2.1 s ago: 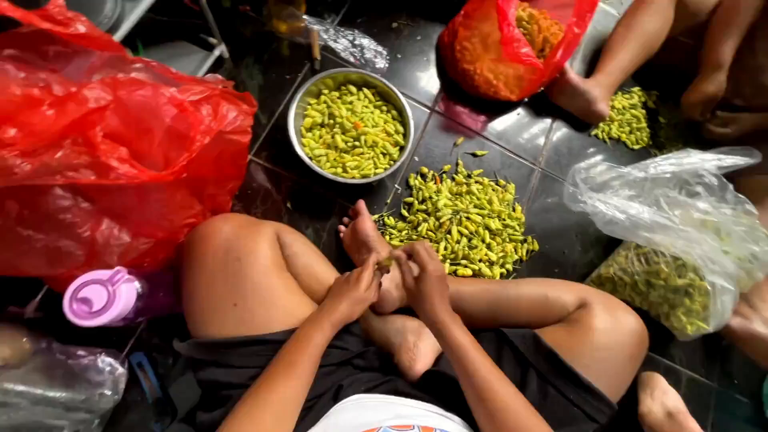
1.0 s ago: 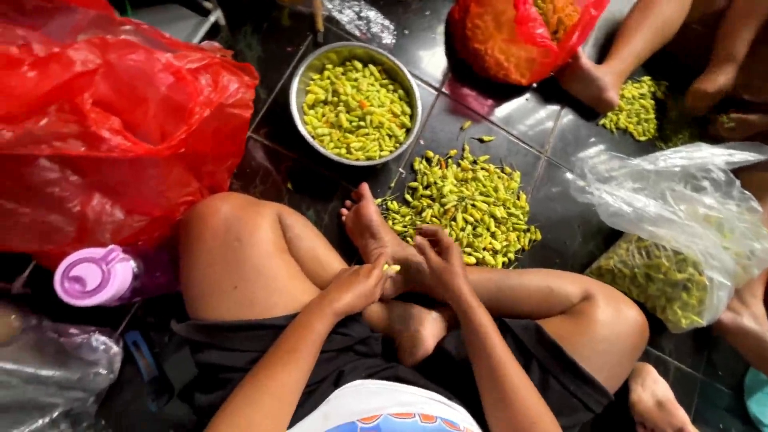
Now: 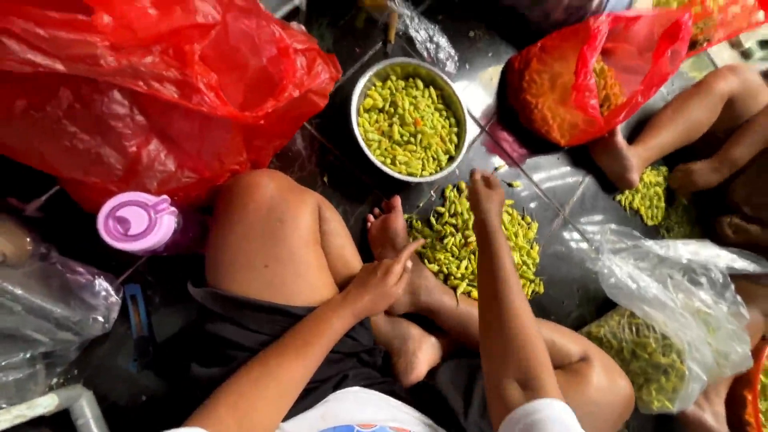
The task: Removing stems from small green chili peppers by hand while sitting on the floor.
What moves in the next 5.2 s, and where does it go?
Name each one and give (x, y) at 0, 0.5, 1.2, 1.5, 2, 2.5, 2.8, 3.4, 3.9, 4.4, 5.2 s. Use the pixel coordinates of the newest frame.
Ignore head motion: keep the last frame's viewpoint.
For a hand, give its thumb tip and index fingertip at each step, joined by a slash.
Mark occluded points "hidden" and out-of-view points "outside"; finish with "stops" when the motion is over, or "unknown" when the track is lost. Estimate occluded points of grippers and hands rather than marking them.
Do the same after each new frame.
small green chili pepper: hidden hidden hidden (414, 277) (415, 288) (418, 296) (410, 297) (417, 289) (413, 288) hidden hidden
small green chili pepper: hidden hidden hidden hidden hidden hidden hidden hidden (434, 292) (427, 294) (414, 296)
left hand: (408, 267)/(422, 236) (405, 267)/(416, 232) (415, 286)/(423, 270) (410, 281)/(414, 274) (420, 290)/(415, 290) (424, 298)/(423, 300) (416, 299)/(421, 301) (423, 291)/(420, 294) (421, 294)/(417, 294) (409, 301)/(403, 307) (418, 302)/(404, 310)
right hand: (473, 171)/(475, 173) (453, 193)/(458, 188) (426, 285)/(418, 277) (424, 282)/(415, 279) (422, 295)/(431, 300) (423, 303)/(443, 313) (435, 304)/(453, 310) (463, 270)/(462, 254) (439, 286)/(444, 273) (411, 294)/(415, 285) (446, 264)/(445, 256)

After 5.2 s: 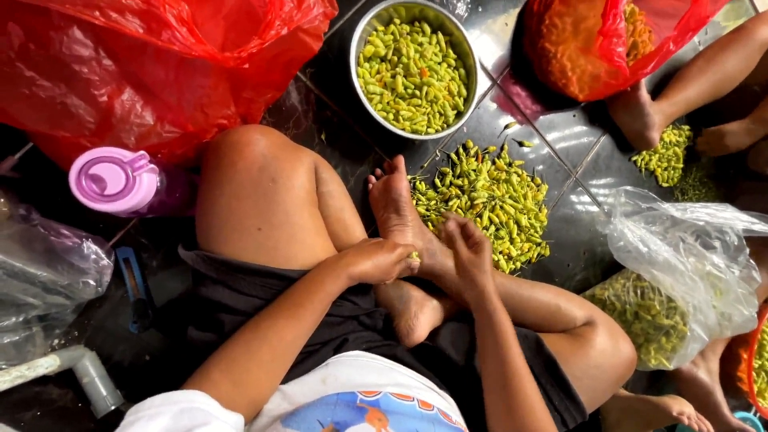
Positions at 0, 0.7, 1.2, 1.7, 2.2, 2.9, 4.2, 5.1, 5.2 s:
left hand: (418, 264)/(404, 272) (426, 260)/(429, 228) (407, 229)/(415, 182) (415, 235)/(418, 184) (400, 250)/(407, 239) (402, 248)/(411, 237) (406, 271)/(387, 286) (417, 264)/(407, 260) (417, 265)/(408, 259)
right hand: (448, 225)/(447, 216) (432, 223)/(409, 221) (450, 171)/(457, 163) (441, 199)/(449, 197) (404, 237)/(409, 236) (459, 257)/(469, 251) (426, 263)/(425, 267) (476, 253)/(485, 238) (455, 256)/(461, 246)

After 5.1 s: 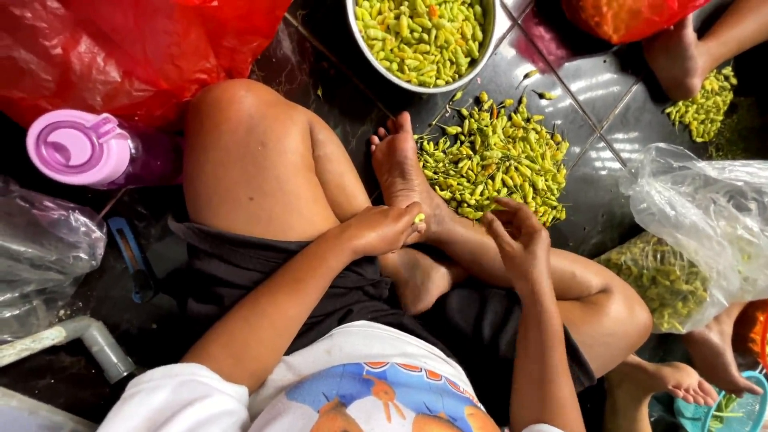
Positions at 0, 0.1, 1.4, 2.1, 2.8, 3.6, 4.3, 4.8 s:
small green chili pepper: hidden hidden hidden (518, 223) (417, 229) (398, 243) (406, 240) (415, 233)
left hand: (423, 230)/(413, 225) (423, 231)/(413, 225) (406, 236)/(395, 247) (413, 233)/(402, 236) (407, 233)/(402, 237) (381, 256)/(379, 255) (397, 243)/(386, 256) (421, 254)/(431, 219)
right hand: (487, 217)/(497, 201) (464, 221)/(471, 210) (471, 212)/(473, 215) (503, 215)/(511, 208) (425, 235)/(428, 223) (405, 244)/(399, 241) (438, 211)/(426, 220) (435, 200)/(410, 200)

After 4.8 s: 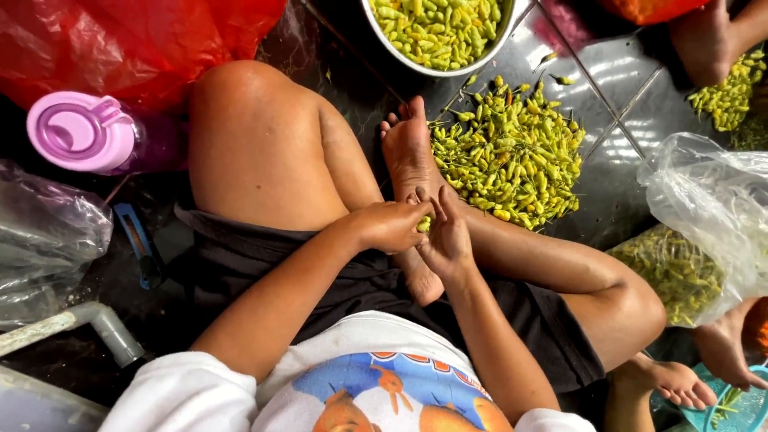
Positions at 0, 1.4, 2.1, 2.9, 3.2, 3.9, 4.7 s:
small green chili pepper: hidden (532, 218) (425, 213) (433, 204) (432, 205) (432, 215) hidden
small green chili pepper: hidden hidden hidden hidden hidden (470, 207) (422, 244)
left hand: (429, 245)/(440, 209) (425, 231)/(429, 210) (428, 225)/(428, 209) (436, 214)/(429, 212) (438, 219)/(433, 210) (440, 231)/(447, 215) (425, 250)/(413, 265)
right hand: (445, 189)/(418, 190) (505, 217)/(514, 206) (439, 219)/(432, 207) (441, 203)/(437, 203) (506, 159)/(521, 137) (474, 216)/(477, 208) (433, 242)/(432, 241)

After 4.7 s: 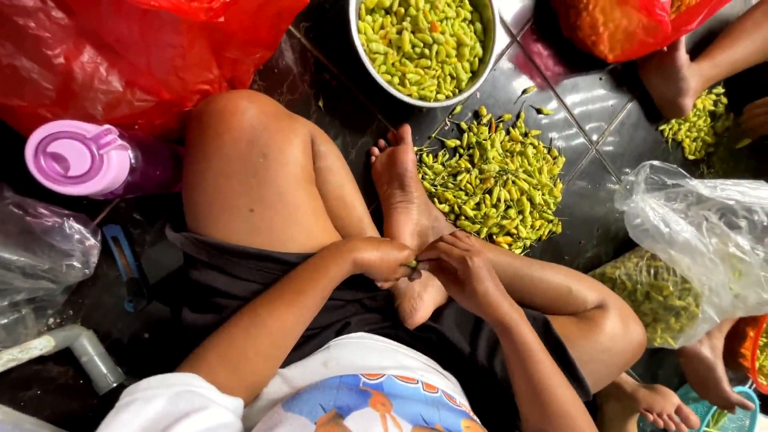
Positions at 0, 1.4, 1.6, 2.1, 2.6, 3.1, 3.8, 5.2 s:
small green chili pepper: (410, 264) (416, 249) (414, 255) (406, 262) (406, 270) (415, 253) (493, 153) hidden
left hand: (414, 270)/(402, 284) (408, 260)/(404, 269) (403, 263)/(405, 272) (389, 276)/(400, 279) (392, 277)/(396, 283) (428, 272)/(424, 252) (433, 292)/(453, 273) (427, 270)/(415, 281)
right hand: (421, 262)/(420, 261) (431, 255)/(426, 247) (426, 264)/(425, 256) (409, 270)/(418, 269) (416, 273)/(413, 274) (435, 217)/(402, 220) (554, 147)/(511, 135) (427, 260)/(422, 251)

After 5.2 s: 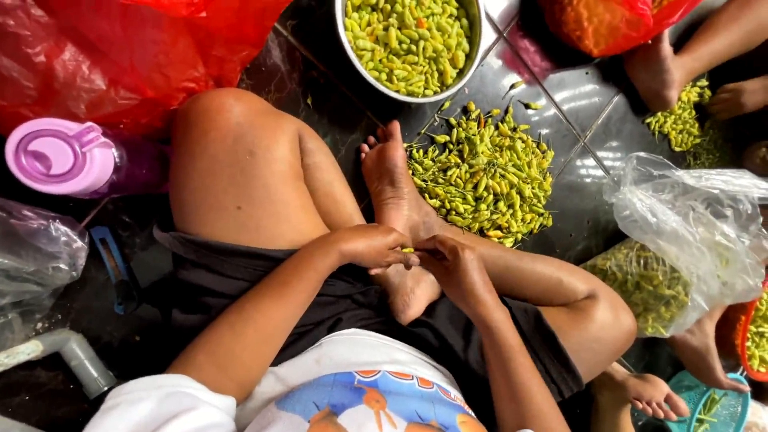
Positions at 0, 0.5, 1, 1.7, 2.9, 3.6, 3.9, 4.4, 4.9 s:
small green chili pepper: hidden hidden hidden hidden (416, 233) (413, 242) (419, 247) (416, 254) (412, 258)
left hand: (418, 261)/(406, 273) (412, 270)/(405, 282) (423, 255)/(428, 250) (420, 276)/(436, 261) (420, 246)/(415, 253) (409, 249)/(408, 258) (414, 250)/(414, 255) (416, 260)/(412, 271) (408, 266)/(409, 282)
right hand: (418, 252)/(413, 243) (421, 261)/(418, 253) (430, 206)/(391, 204) (448, 133)/(449, 121) (421, 244)/(417, 227) (424, 243)/(420, 231) (429, 246)/(430, 239) (421, 247)/(419, 247) (421, 252)/(419, 255)

